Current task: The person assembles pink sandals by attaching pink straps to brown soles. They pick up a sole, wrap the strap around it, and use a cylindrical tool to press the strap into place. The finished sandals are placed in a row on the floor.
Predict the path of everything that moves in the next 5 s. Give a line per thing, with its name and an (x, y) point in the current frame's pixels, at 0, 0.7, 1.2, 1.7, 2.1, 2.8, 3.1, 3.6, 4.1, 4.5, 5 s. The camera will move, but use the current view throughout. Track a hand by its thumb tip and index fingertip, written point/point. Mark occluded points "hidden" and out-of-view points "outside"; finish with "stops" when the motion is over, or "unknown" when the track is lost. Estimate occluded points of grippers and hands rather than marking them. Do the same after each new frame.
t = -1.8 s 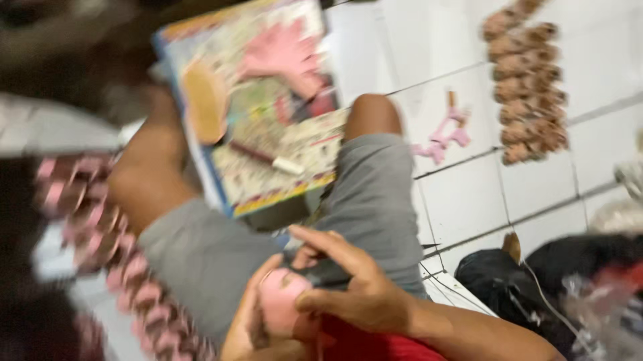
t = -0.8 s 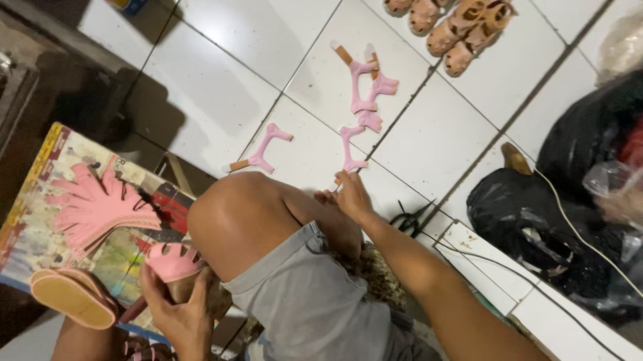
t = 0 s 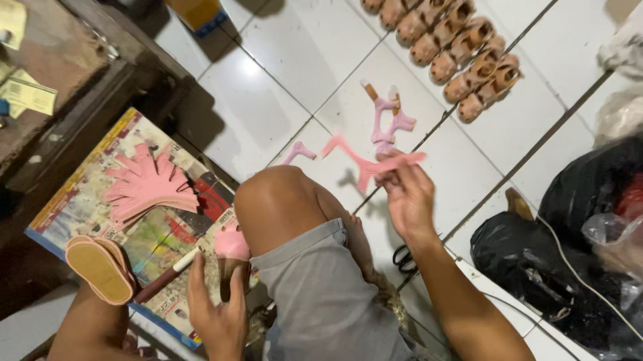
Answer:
pink heel strap: (370, 165) (243, 347) outside (203, 320) (163, 247) (175, 254) stops
pink heel strap: (380, 118) (380, 118) (380, 118) (380, 118) (380, 118) (371, 114) (359, 135) (318, 304) (287, 330) (284, 336) (299, 313)
left hand: (240, 266)/(203, 247) outside outside (213, 341)/(217, 333) (188, 251)/(169, 242) (164, 279)/(125, 276) (183, 302)/(138, 298) (260, 329)/(281, 296) outside/(215, 360) outside outside
right hand: (401, 152)/(387, 142) (298, 314)/(279, 300) outside/(229, 320) (275, 310)/(263, 283) (349, 187)/(349, 181) (362, 109)/(359, 94) (379, 104)/(402, 77) (328, 320)/(329, 314) outside outside/(258, 358) outside/(283, 349)

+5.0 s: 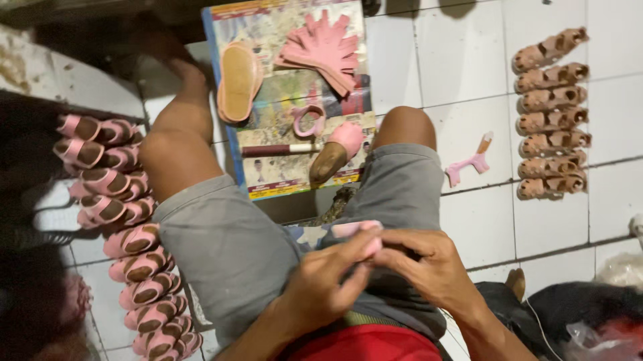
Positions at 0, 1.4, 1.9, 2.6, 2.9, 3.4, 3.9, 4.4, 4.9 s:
pink sandal on a brown shoe last: (337, 152) (327, 189) (326, 203) (321, 202) (310, 227) (307, 227) (313, 207) (323, 147) (220, 213)
pink heel strap: (360, 236) (350, 192) (352, 203) (345, 201) (343, 223) (333, 216) (338, 206) (338, 179) (220, 217)
left hand: (372, 266)/(371, 226) (344, 222)/(332, 174) (338, 238)/(333, 196) (316, 214)/(322, 191) (330, 263)/(321, 213) (311, 244)/(308, 216) (325, 241)/(311, 210) (329, 203)/(310, 192) (215, 233)/(208, 221)
right hand: (379, 256)/(373, 238) (362, 236)/(370, 201) (360, 246)/(374, 207) (356, 231)/(361, 190) (354, 262)/(354, 231) (334, 263)/(343, 225) (349, 230)/(354, 205) (359, 184)/(344, 172) (231, 233)/(206, 199)

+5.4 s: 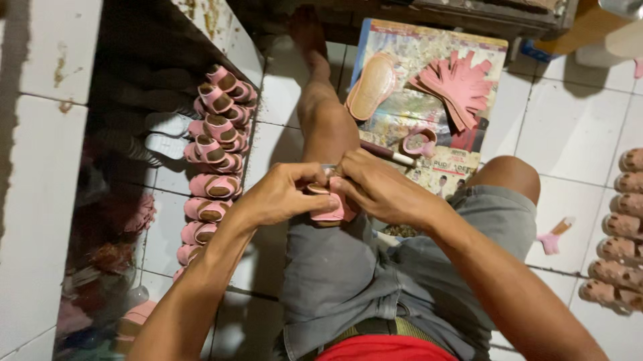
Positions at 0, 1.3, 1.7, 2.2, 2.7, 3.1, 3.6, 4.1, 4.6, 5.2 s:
pink sandal on a brown shoe last: (330, 203) (343, 227) (346, 231) (348, 227) (362, 203) (367, 201) (368, 228) (349, 201) (348, 203) (348, 210)
pink heel strap: (328, 208) (338, 236) (341, 241) (341, 238) (362, 220) (366, 213) (365, 249) (344, 213) (344, 212) (344, 218)
left hand: (332, 202)/(321, 196) (339, 249)/(333, 224) (335, 252)/(325, 241) (332, 251)/(321, 242) (324, 237)/(358, 222) (325, 225)/(373, 210) (338, 234)/(378, 239) (337, 222)/(327, 215) (337, 222)/(332, 210) (341, 225)/(336, 214)
right hand: (334, 186)/(345, 182) (339, 249)/(345, 206) (349, 227)/(338, 206) (340, 210)/(334, 198) (346, 158)/(343, 170) (344, 160)/(343, 173) (358, 202)/(377, 203) (363, 204)/(354, 170) (343, 188)/(342, 179) (355, 224)/(341, 205)

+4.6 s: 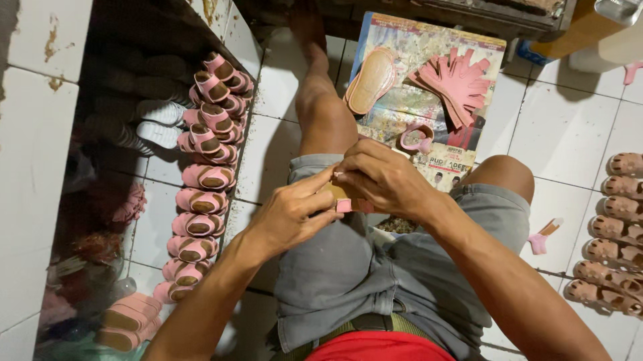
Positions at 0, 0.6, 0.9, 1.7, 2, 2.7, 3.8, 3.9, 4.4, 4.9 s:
pink sandal on a brown shoe last: (347, 197) (347, 203) (347, 206) (389, 176) (378, 191) (342, 146) (340, 166) (340, 170) (319, 172) (330, 167)
pink heel strap: (343, 206) (343, 211) (343, 215) (371, 205) (365, 212) (333, 177) (348, 191) (344, 195) (317, 196) (330, 189)
maroon and white cylindrical tool: (387, 148) (387, 148) (387, 148) (387, 148) (387, 148) (387, 148) (387, 148) (387, 148) (367, 147) (373, 179)
left hand: (336, 216)/(330, 203) (339, 218)/(335, 207) (338, 220)/(338, 201) (374, 206)/(365, 158) (364, 211)/(366, 168) (323, 130)/(335, 116) (345, 180)/(346, 145) (340, 184)/(338, 146) (288, 141)/(315, 129) (325, 136)/(332, 125)
right hand: (342, 181)/(342, 172) (354, 218)/(340, 198) (346, 200)/(340, 181) (392, 203)/(387, 167) (385, 217)/(391, 169) (371, 129)/(351, 109) (360, 162)/(354, 135) (372, 137)/(368, 118) (362, 152)/(366, 145) (394, 181)/(365, 180)

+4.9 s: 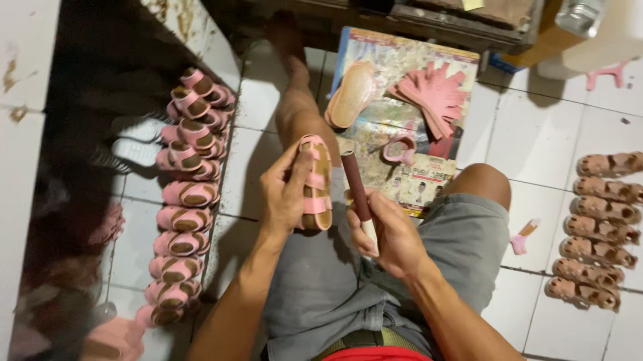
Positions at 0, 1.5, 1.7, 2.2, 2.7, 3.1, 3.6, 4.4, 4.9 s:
pink sandal on a brown shoe last: (314, 183) (327, 186) (312, 189) (313, 190) (322, 194) (321, 192) (317, 193) (316, 200) (316, 206)
pink heel strap: (315, 206) (329, 224) (310, 211) (308, 213) (321, 216) (321, 216) (314, 215) (310, 232) (310, 239)
maroon and white cylindrical tool: (359, 199) (319, 207) (343, 216) (338, 212) (335, 191) (356, 186) (337, 187) (327, 194) (348, 192)
left hand: (308, 153)/(315, 142) (323, 161)/(326, 149) (303, 157)/(317, 151) (299, 161)/(312, 158) (313, 165)/(319, 153) (318, 163)/(317, 149) (298, 161)/(312, 175) (337, 214)/(336, 166) (335, 218)/(336, 171)
right hand: (379, 196)/(350, 196) (347, 225)/(343, 204) (354, 223)/(347, 202) (351, 222)/(348, 203) (358, 207)/(355, 186) (379, 197)/(377, 175) (351, 202)/(348, 182) (352, 203)/(346, 180) (364, 199)/(356, 179)

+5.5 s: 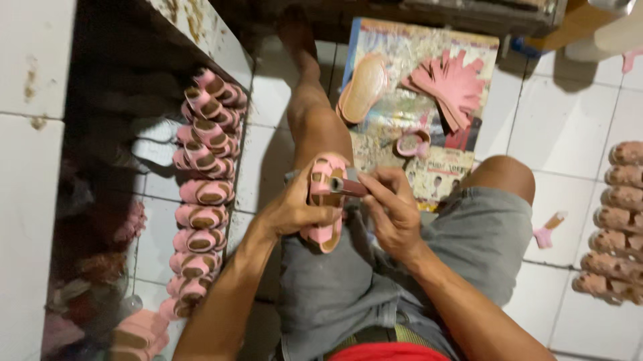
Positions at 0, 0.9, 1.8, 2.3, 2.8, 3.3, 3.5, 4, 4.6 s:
pink sandal on a brown shoe last: (325, 201) (341, 167) (321, 174) (335, 183) (333, 194) (327, 195) (318, 192) (326, 187) (387, 209)
pink heel strap: (320, 234) hidden hidden hidden hidden hidden hidden hidden (412, 241)
maroon and white cylindrical tool: (354, 188) (367, 177) (318, 191) (351, 183) (373, 184) (367, 191) (379, 184) (370, 184) (418, 148)
left hand: (333, 214)/(343, 169) (352, 200)/(352, 138) (336, 208)/(337, 147) (345, 208)/(344, 152) (345, 211)/(347, 163) (344, 211)/(338, 162) (339, 210)/(327, 159) (343, 210)/(336, 158) (440, 256)/(422, 231)
right hand: (363, 197)/(360, 179) (384, 187)/(380, 165) (343, 201)/(339, 183) (367, 189)/(361, 170) (383, 194)/(377, 171) (385, 202)/(380, 181) (385, 198)/(381, 176) (379, 195)/(378, 174) (373, 209)/(370, 189)

